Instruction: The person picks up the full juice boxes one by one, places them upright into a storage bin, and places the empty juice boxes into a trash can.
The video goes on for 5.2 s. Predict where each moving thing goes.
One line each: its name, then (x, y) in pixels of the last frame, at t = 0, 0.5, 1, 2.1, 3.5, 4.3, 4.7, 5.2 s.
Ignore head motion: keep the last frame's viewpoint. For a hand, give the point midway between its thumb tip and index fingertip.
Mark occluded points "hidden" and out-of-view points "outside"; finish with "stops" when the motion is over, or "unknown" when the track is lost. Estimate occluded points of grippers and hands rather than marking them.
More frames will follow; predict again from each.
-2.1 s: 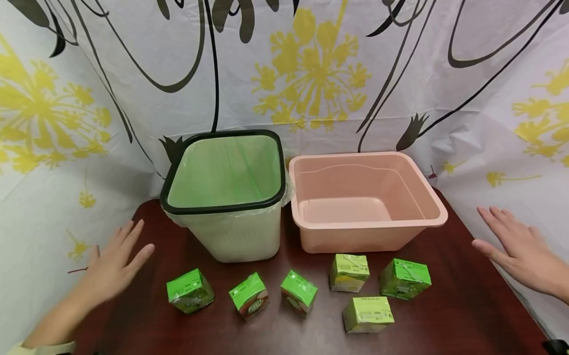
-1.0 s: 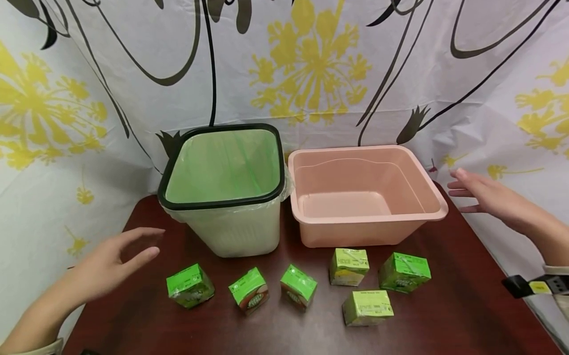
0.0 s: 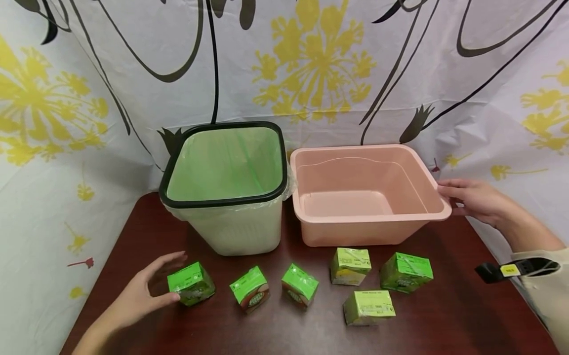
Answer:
green juice box: (191, 284) (191, 283) (192, 284) (195, 267) (356, 215) (407, 160) (400, 147) (366, 154)
left hand: (188, 272) (198, 276) (205, 277) (212, 262) (376, 209) (424, 151) (418, 137) (379, 142)

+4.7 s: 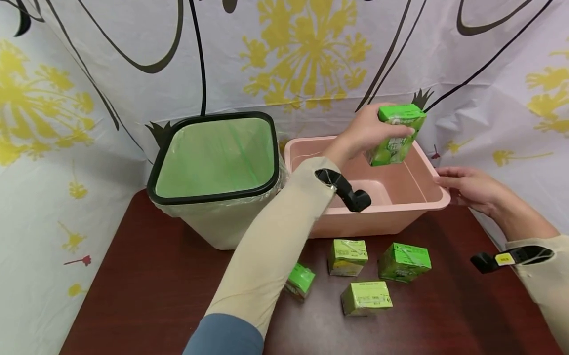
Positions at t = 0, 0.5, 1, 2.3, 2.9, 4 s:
green juice box: (397, 135) (362, 144) (345, 159) (353, 175) stops
left hand: (415, 125) (376, 131) (355, 149) (363, 170) (363, 174) (385, 159)

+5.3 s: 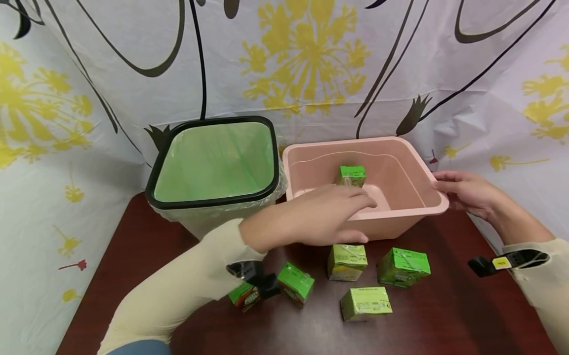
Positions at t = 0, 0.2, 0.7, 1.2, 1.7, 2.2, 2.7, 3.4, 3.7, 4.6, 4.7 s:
green and red juice box: (244, 295) (244, 295) (244, 295) (244, 295) (244, 295) (247, 287) (249, 286) (248, 286) (243, 283) (266, 263) (273, 258)
left hand: (377, 221) (356, 230) (286, 250) (247, 260) (256, 281) (258, 284) (261, 279) (259, 278) (255, 275) (279, 254) (285, 249)

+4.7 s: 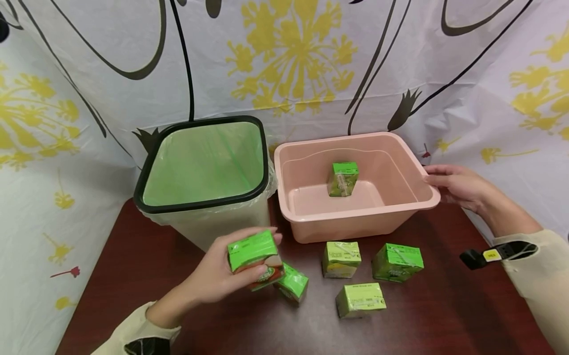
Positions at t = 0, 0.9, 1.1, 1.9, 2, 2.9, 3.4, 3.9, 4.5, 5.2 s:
green and red juice box: (256, 260) (337, 203) (348, 182) (377, 144) (372, 143) (336, 157) (325, 170) (318, 178) (317, 181) (313, 182)
left hand: (276, 249) (353, 183) (365, 162) (390, 126) (387, 125) (348, 147) (334, 161) (327, 172) stops

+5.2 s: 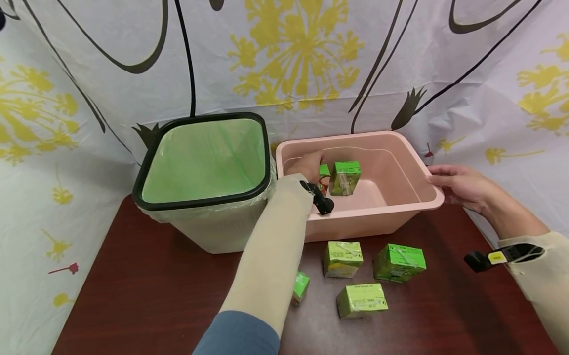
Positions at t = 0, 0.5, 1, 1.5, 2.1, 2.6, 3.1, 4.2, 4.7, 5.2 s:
left hand: (325, 172) (336, 171) (369, 165) (377, 202) (340, 243) (299, 252) (289, 266) (311, 290) (317, 285) (320, 272)

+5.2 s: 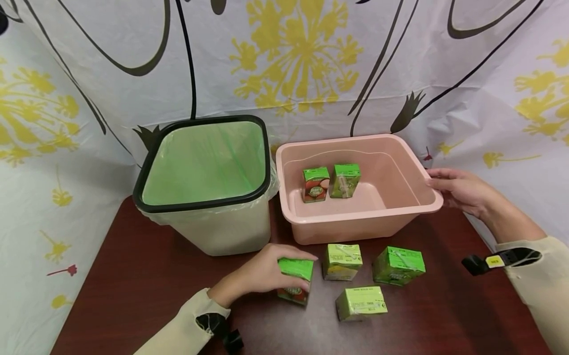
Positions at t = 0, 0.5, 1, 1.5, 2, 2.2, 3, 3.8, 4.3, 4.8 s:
green and red juice box: (295, 280) (299, 271) (324, 237) (361, 197) (376, 168) (375, 163) (351, 173) (336, 198) stops
left hand: (319, 274) (326, 263) (354, 225) (391, 177) (401, 145) (398, 143) (365, 158) (351, 186) (346, 194) (350, 197)

